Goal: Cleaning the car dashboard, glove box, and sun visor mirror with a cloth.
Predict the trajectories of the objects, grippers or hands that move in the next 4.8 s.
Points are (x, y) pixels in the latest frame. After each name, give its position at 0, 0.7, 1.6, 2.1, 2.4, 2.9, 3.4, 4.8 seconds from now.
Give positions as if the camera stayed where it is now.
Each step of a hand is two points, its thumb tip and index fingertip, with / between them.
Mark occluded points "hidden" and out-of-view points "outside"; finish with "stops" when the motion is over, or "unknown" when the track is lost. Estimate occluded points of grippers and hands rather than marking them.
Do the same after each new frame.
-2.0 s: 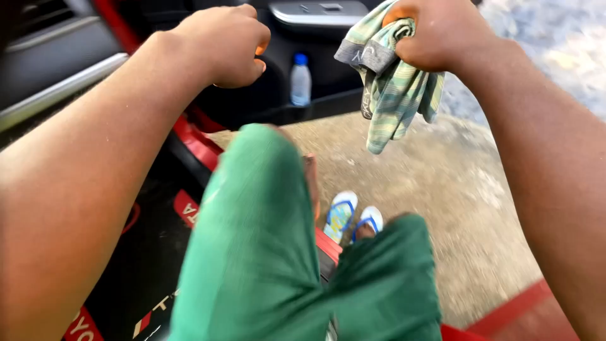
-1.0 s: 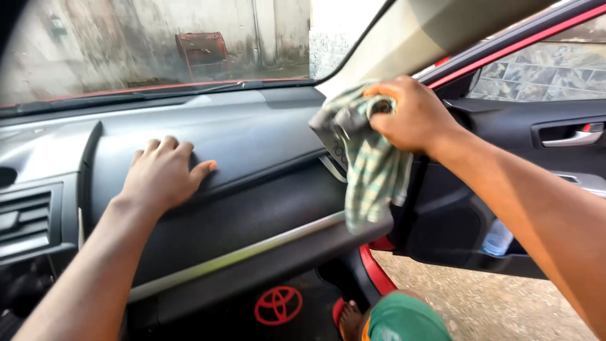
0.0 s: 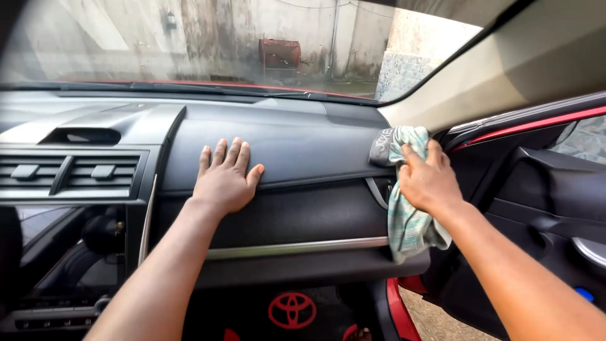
green striped cloth with grey band: (407, 189) (398, 170) (353, 162) (302, 183) (328, 191) (372, 175) (360, 165) (289, 161)
left hand: (260, 168)/(244, 142) (235, 130)/(217, 128) (223, 128)/(216, 130) (225, 152)/(214, 133) (223, 173)/(212, 147) (231, 159)/(211, 139) (234, 135)/(218, 124) (230, 114)/(224, 118)
right hand: (404, 169)/(404, 147) (383, 134)/(382, 112) (362, 135)/(356, 124) (297, 157)/(297, 142) (328, 164)/(329, 143) (373, 146)/(369, 135) (356, 139)/(358, 128) (287, 137)/(285, 126)

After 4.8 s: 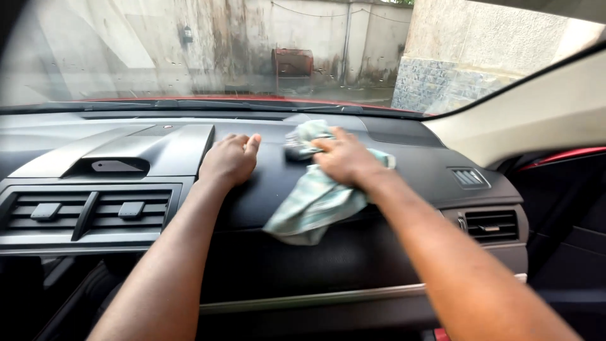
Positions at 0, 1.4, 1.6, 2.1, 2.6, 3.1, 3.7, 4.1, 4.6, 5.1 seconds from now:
green striped cloth with grey band: (320, 185) (441, 196) (395, 213) (321, 201) (372, 194) (419, 174) (369, 231) (305, 270) (388, 262) (387, 275)
left hand: (254, 134)/(247, 137) (262, 165)/(244, 150) (260, 163)/(243, 148) (259, 164)/(242, 149) (259, 164)/(241, 150) (262, 166)/(244, 154) (258, 167)/(246, 158) (264, 211)/(251, 183) (267, 235)/(251, 204) (269, 243)/(255, 209)
right hand: (319, 158)/(315, 144) (433, 168)/(433, 150) (388, 183)/(383, 160) (317, 169)/(318, 148) (349, 176)/(349, 163) (411, 149)/(419, 132) (363, 214)/(360, 182) (306, 271)/(298, 236) (401, 284)/(394, 249) (416, 289)/(397, 261)

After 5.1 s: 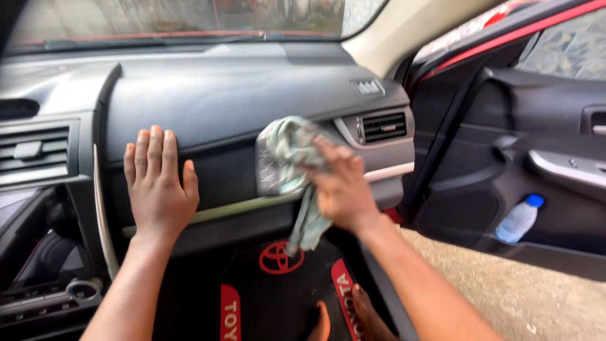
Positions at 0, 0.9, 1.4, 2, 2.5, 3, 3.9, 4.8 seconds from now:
green striped cloth with grey band: (298, 175) (354, 157) (347, 155) (342, 169) (389, 168) (352, 169) (380, 207) (310, 229)
left hand: (189, 162)/(168, 133) (226, 168)/(206, 139) (275, 178)/(259, 148) (298, 186)/(290, 151) (281, 198)/(279, 160) (213, 221)/(212, 181) (217, 235)/(217, 229) (259, 245)/(248, 227)
right hand: (323, 183)/(304, 162) (363, 164)/(367, 138) (362, 169)/(357, 148) (366, 174)/(360, 157) (381, 184)/(382, 157) (346, 174)/(343, 150) (355, 220)/(355, 201) (295, 246)/(295, 219)

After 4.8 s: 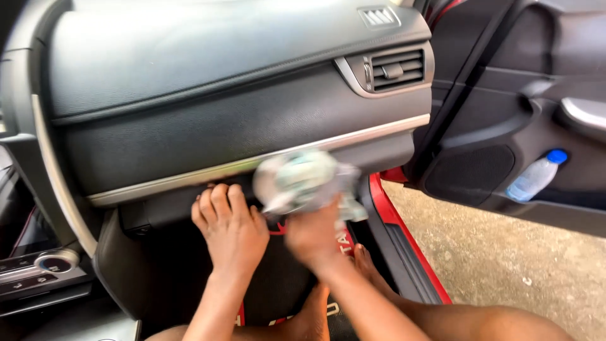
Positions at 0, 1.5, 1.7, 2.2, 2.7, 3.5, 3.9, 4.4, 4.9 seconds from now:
green striped cloth with grey band: (305, 188) (390, 189) (256, 230) (438, 148) (277, 203) (293, 93) (286, 23) (342, 9) outside
left hand: (249, 206)/(235, 187) (151, 226)/(192, 220) (157, 226)/(186, 218) (187, 208)/(213, 217) (246, 214)/(249, 228) (193, 132)/(172, 107) (133, 37)/(114, 20) (119, 25)/(120, 27) (114, 24)/(120, 27)
right hand: (289, 207)/(288, 178) (375, 180)/(371, 171) (258, 237)/(248, 233) (399, 166)/(418, 149) (294, 216)/(284, 191) (301, 93)/(287, 66) (235, 26)/(251, 30) (300, 8)/outside outside

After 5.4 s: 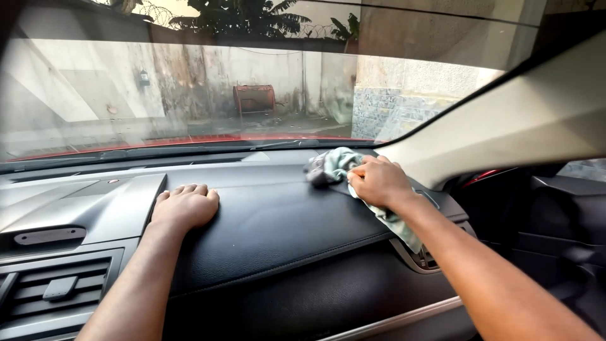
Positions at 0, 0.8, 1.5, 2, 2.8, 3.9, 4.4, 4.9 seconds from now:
green striped cloth with grey band: (369, 185) (386, 212) (325, 195) (380, 197) (218, 236) (205, 199) (263, 225) (191, 193)
left hand: (210, 193)/(205, 188) (219, 204)/(204, 192) (222, 206)/(205, 197) (222, 206)/(207, 201) (251, 220)/(216, 189) (217, 187)/(207, 177) (283, 214)/(266, 188) (203, 181)/(199, 173)
right hand: (357, 176)/(359, 177) (371, 184)/(366, 174) (314, 184)/(311, 182) (361, 178)/(365, 171) (296, 191)/(295, 191) (306, 199)/(310, 184) (307, 198)/(312, 186) (298, 196)/(310, 181)

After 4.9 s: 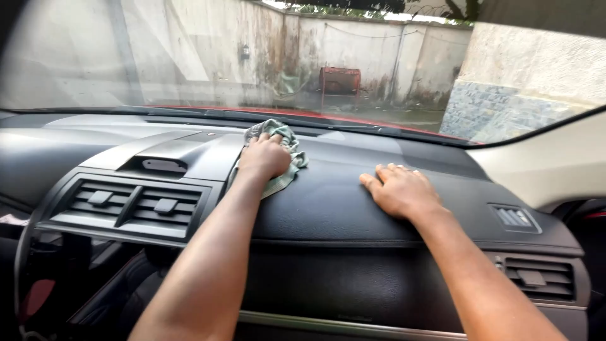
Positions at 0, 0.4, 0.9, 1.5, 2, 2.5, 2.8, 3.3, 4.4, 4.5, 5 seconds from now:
green striped cloth with grey band: (272, 154) (270, 173) (286, 161) (272, 161) (299, 172) (341, 169) (269, 147) (306, 191) (215, 141) (174, 138) (245, 165)
left hand: (283, 146)/(281, 139) (284, 166)/(277, 145) (306, 155)/(299, 139) (296, 154)/(282, 138) (316, 161)/(309, 144) (362, 163)/(358, 152) (283, 146)/(273, 136) (333, 188)/(316, 160) (223, 139)/(221, 127) (185, 136)/(177, 121) (274, 160)/(273, 144)
right hand: (366, 177)/(381, 167) (366, 183)/(380, 170) (369, 171)/(381, 163) (370, 173)/(381, 168) (369, 176)/(376, 171) (372, 176)/(377, 176) (374, 175)/(378, 172) (372, 181)/(380, 177) (385, 188)/(395, 177) (384, 186)/(391, 176) (384, 183)/(389, 179)

